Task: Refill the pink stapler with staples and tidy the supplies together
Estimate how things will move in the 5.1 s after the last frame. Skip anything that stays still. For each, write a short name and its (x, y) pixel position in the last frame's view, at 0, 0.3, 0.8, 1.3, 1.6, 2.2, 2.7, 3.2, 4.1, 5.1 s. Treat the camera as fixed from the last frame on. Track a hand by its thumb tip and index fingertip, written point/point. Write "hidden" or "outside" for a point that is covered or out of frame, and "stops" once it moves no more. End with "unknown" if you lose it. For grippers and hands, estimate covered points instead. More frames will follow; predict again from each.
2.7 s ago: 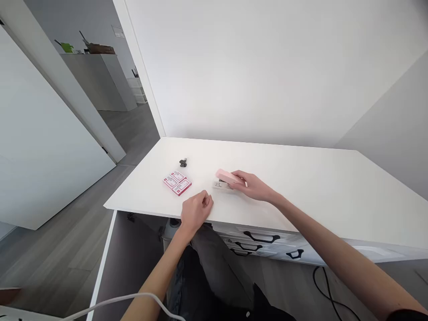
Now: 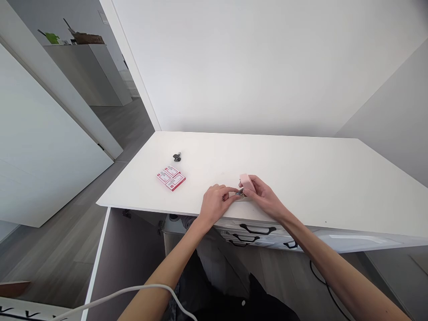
pink stapler: (245, 189) (249, 190) (255, 191) (253, 186) (255, 184) (259, 185) stops
red and white staple box: (176, 182) (176, 182) (176, 182) (176, 182) (176, 182) (185, 185) (195, 178) (211, 191) (217, 187) (219, 194)
left hand: (240, 195)/(239, 193) (241, 196)/(238, 192) (241, 197)/(238, 194) (229, 185)/(226, 179) (216, 184)/(214, 177) (190, 194)/(191, 187) (191, 182)/(180, 169) (209, 197)/(200, 176) (208, 193)/(208, 182) (213, 201)/(210, 202)
right hand: (244, 189)/(240, 182) (250, 188)/(247, 184) (270, 191)/(268, 182) (273, 189)/(272, 182) (272, 188)/(271, 182) (278, 186)/(282, 176) (286, 197)/(287, 191) (232, 201)/(227, 190) (228, 192)/(228, 189) (228, 195)/(228, 185)

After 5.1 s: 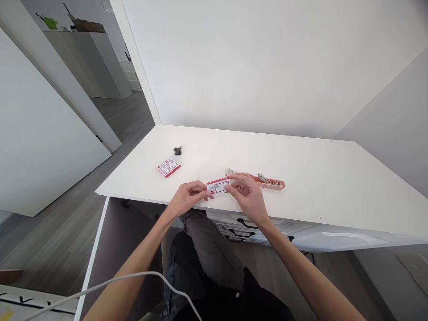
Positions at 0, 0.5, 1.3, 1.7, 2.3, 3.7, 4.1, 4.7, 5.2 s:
red and white staple box: (218, 186) (209, 187) (179, 176) stops
strip of metal staples: hidden hidden (214, 189) (224, 185) (247, 179) (265, 170) (262, 171) (260, 171) hidden
left hand: (212, 192)/(209, 195) (205, 188)/(201, 194) (180, 181)/(173, 190) (220, 189)/(220, 181) (250, 176)/(244, 180) (231, 183)/(231, 170) stops
right hand: (227, 186)/(227, 178) (221, 192)/(222, 179) (212, 191)/(208, 187) (226, 183)/(222, 184) (248, 182)/(245, 177) (265, 169)/(264, 171) (262, 170)/(261, 172) (259, 174)/(258, 173) (279, 178)/(279, 172)

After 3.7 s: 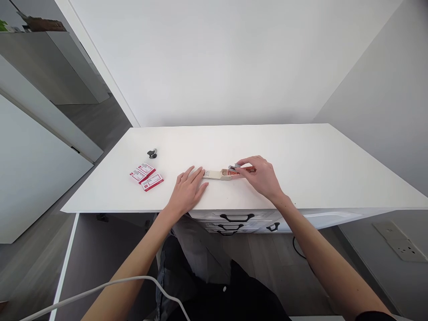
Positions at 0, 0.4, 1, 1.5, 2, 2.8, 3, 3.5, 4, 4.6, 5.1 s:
pink stapler: (230, 174) (229, 174) (229, 174) (233, 173) (227, 172) (217, 171) (216, 172) (214, 174) (218, 174) (223, 169) (233, 167)
left hand: (206, 184)/(207, 171) (206, 184)/(207, 171) (206, 185)/(206, 172) (206, 185)/(206, 172) (205, 185)/(207, 173) (204, 186)/(207, 174) (204, 187)/(207, 173) (203, 186)/(203, 173) (198, 187)/(199, 175) (165, 185)/(162, 174) (156, 188)/(152, 181)
right hand: (237, 167)/(237, 168) (234, 168)/(235, 170) (233, 172)/(232, 170) (250, 174)/(252, 167) (228, 166)/(231, 159) (211, 170)/(213, 166) (210, 170)/(213, 167) (208, 174)/(211, 171) (222, 181)/(222, 172) (228, 180)/(235, 179) (237, 177)/(245, 178)

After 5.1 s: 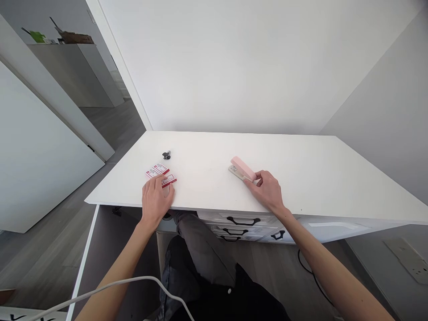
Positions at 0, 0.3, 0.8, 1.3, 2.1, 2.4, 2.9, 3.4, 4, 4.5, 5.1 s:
red and white staple box: (169, 180) (174, 183) (217, 180) (232, 180) stops
pair of red and white staple boxes: (157, 171) (157, 171) (157, 171) (157, 171) (158, 171) (161, 170) (223, 177) (227, 173) stops
left hand: (171, 185)/(168, 178) (175, 189)/(174, 180) (218, 195)/(219, 182) (232, 198)/(235, 182) (167, 172)/(150, 161) (169, 172)/(154, 160) (228, 186)/(225, 162) (234, 185)/(236, 158) (240, 193)/(239, 156) (231, 190)/(226, 164) (232, 187)/(226, 163)
right hand: (246, 179)/(253, 182) (245, 180)/(253, 183) (241, 184)/(248, 180) (235, 189)/(241, 174) (248, 175)/(247, 171) (248, 175)/(246, 171) (245, 177)/(242, 176) (244, 176)/(242, 178) stops

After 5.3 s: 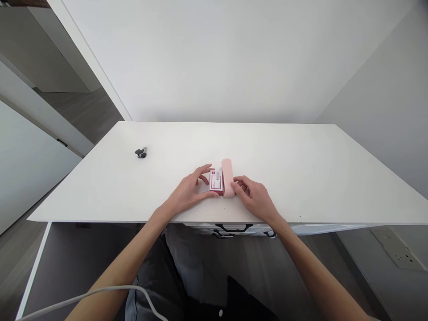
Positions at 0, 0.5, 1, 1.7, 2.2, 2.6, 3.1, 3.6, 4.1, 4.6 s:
pink stapler: (227, 177) (227, 177) (227, 177) (227, 177) (227, 177) (227, 177) (227, 177) (227, 177) (227, 177) (242, 178)
red and white staple box: (219, 194) (219, 194) (219, 194) (219, 194) (219, 194) (219, 194) (219, 194) (219, 194) (219, 194) (229, 199)
pair of red and white staple boxes: (216, 180) (216, 181) (216, 181) (216, 181) (216, 181) (216, 181) (216, 181) (216, 181) (216, 181) (230, 182)
black binder clips: (141, 152) (141, 152) (139, 152) (195, 161) (204, 166) (205, 169) (217, 168) (217, 168) (217, 168) (226, 168)
left hand: (218, 194)/(214, 166) (191, 170)/(186, 157) (145, 151)/(138, 146) (200, 161)/(198, 158) (210, 170)/(207, 162) (192, 174)/(197, 161) (197, 182)/(208, 165) (174, 170)/(174, 159) (149, 169)/(150, 160) (149, 169)/(150, 160)
right hand: (233, 183)/(232, 185) (233, 183)/(232, 186) (232, 184)/(231, 187) (233, 183)/(231, 185) (233, 182)/(231, 185) (233, 182)/(231, 185) (233, 183)/(231, 185) (240, 181)/(238, 183) (166, 185)/(178, 167) (192, 173)/(208, 160)

